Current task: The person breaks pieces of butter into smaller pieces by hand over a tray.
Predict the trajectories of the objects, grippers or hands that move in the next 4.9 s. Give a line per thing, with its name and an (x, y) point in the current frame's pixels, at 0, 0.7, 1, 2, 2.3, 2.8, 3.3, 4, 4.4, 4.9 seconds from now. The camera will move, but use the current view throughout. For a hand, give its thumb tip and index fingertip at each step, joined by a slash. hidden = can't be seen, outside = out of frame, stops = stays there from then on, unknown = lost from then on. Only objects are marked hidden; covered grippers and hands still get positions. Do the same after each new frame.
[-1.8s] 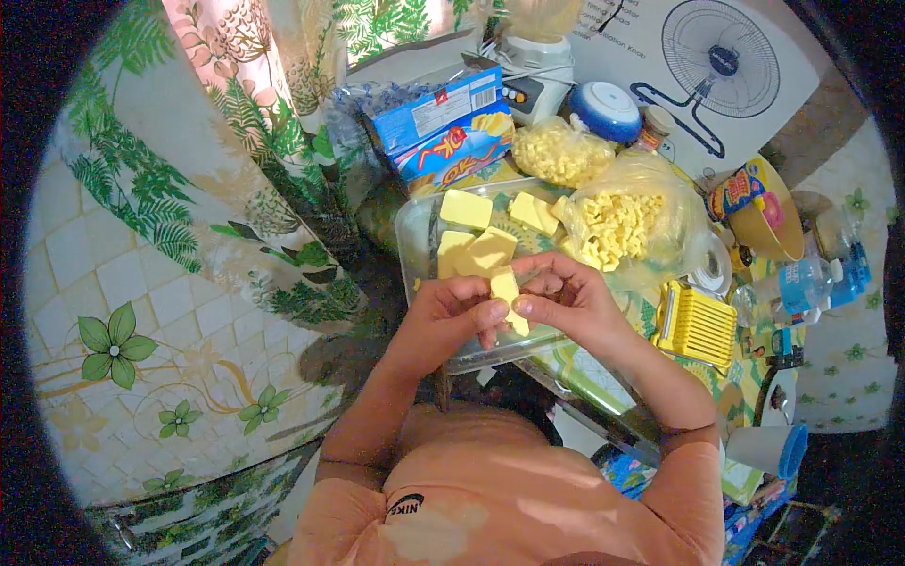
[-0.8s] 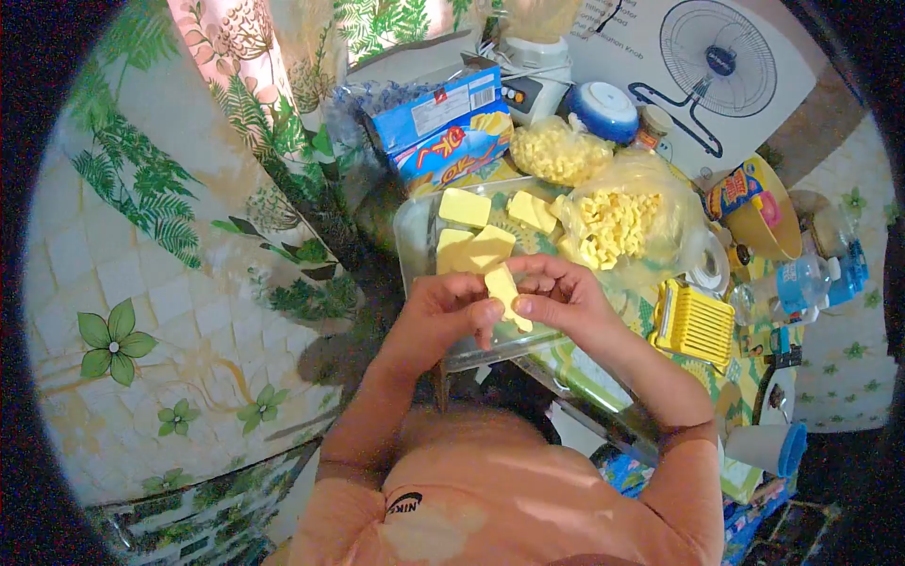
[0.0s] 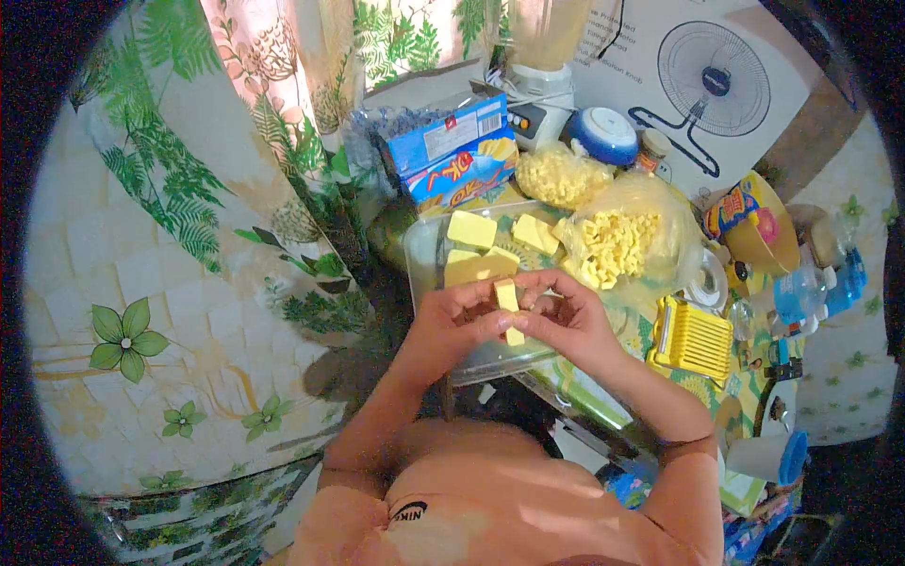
yellow butter slice: (509, 301) (511, 304) (517, 300) (519, 300) (517, 298) (516, 303) (519, 302) (514, 286) (512, 283) (505, 290)
yellow butter slice: hidden hidden hidden hidden hidden hidden (503, 307) (490, 320) (492, 326) (504, 322)
left hand: (507, 313)/(513, 298) (511, 322)/(516, 277) (509, 309)/(509, 281) (511, 316)/(507, 285) (509, 310)/(511, 280) (505, 314)/(510, 283) (495, 313)/(505, 281) (488, 336)/(494, 312) (504, 331)/(496, 314) (496, 300)/(493, 288)
right hand: (519, 320)/(519, 284) (527, 314)/(519, 275) (527, 312)/(523, 280) (529, 313)/(522, 279) (529, 318)/(518, 283) (529, 322)/(522, 275) (535, 315)/(521, 276) (519, 290)/(513, 269) (518, 296)/(518, 264) (517, 301)/(514, 267)

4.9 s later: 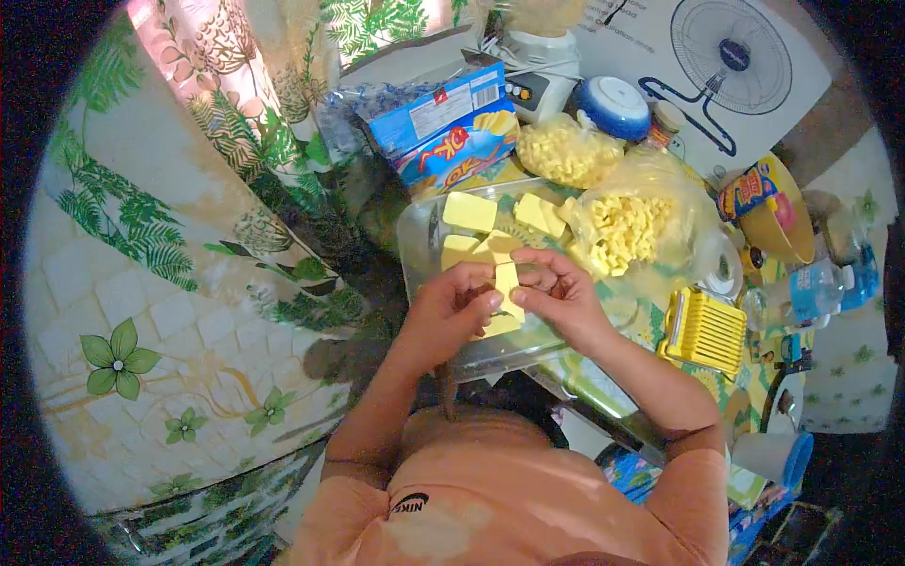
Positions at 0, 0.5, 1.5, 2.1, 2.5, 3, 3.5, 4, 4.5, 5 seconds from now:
yellow butter slice: (506, 283) (504, 283) (499, 286) (504, 289) (511, 294) (523, 297) stops
left hand: (496, 296)/(493, 280) (504, 307)/(502, 283) (495, 298)/(498, 272) (491, 295)/(492, 272) (505, 303)/(502, 285) (497, 297)/(496, 302) (499, 301)/(499, 295) (489, 284)/(493, 272) (504, 294)/(504, 286) (490, 287)/(489, 281)
right hand: (520, 295)/(516, 257) (517, 298)/(516, 256) (515, 313)/(510, 254) (522, 292)/(512, 265) (521, 293)/(514, 278) (514, 309)/(510, 286) (517, 306)/(511, 285) (519, 302)/(515, 279) (519, 306)/(513, 285) (520, 303)/(514, 269)

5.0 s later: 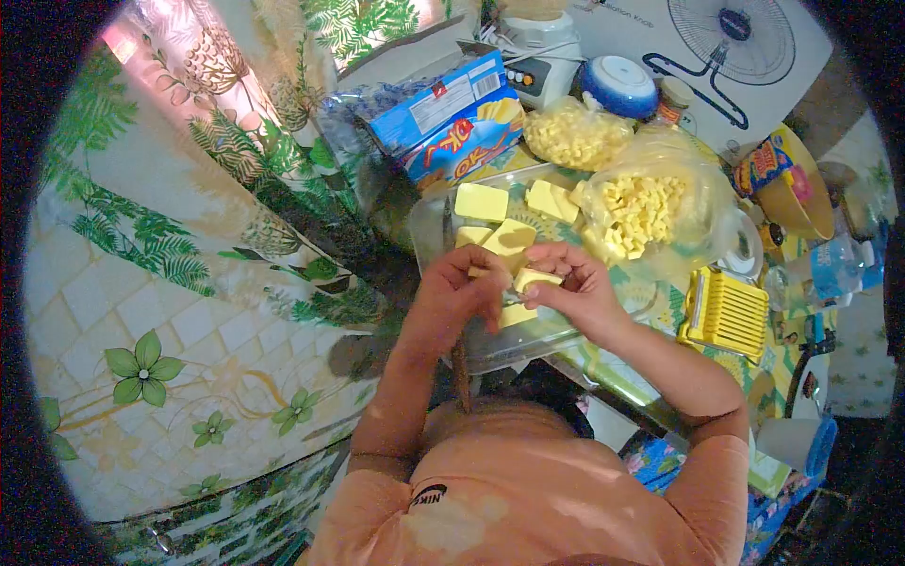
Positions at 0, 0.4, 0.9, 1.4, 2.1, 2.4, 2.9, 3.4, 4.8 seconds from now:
left hand: (502, 277)/(500, 271) (517, 286)/(516, 276) (477, 253)/(494, 254) (515, 283)/(511, 273) (484, 254)/(497, 254) (506, 274)/(505, 270) (513, 280)/(514, 278) (475, 250)/(499, 255) (485, 259)/(494, 254)

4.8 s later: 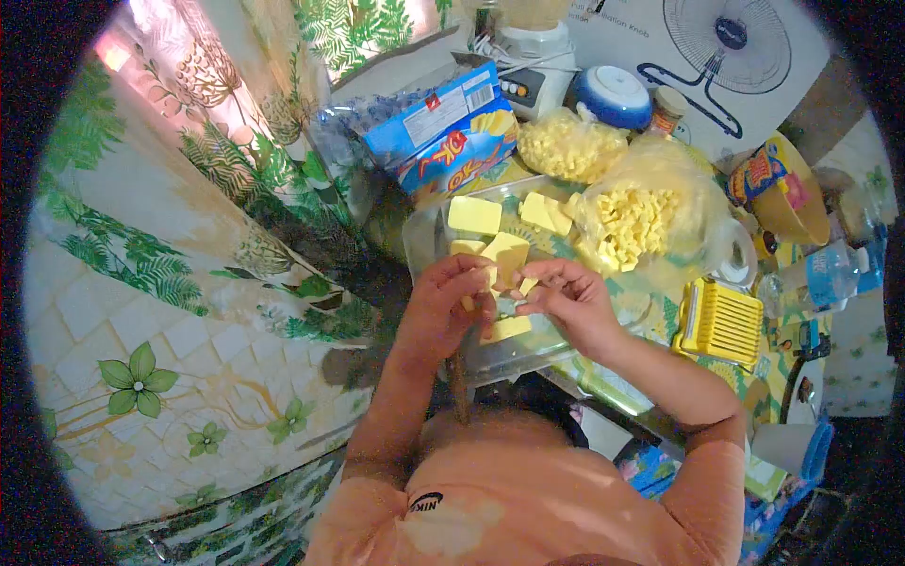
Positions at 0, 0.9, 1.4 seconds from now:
bunch of small butter strips: (479, 286) (475, 281) (510, 247)
left hand: (479, 274)/(487, 269) (466, 261)/(484, 252) (524, 245)/(532, 240)
right hand: (534, 293)/(528, 272) (537, 287)/(529, 262) (528, 298)/(518, 289)

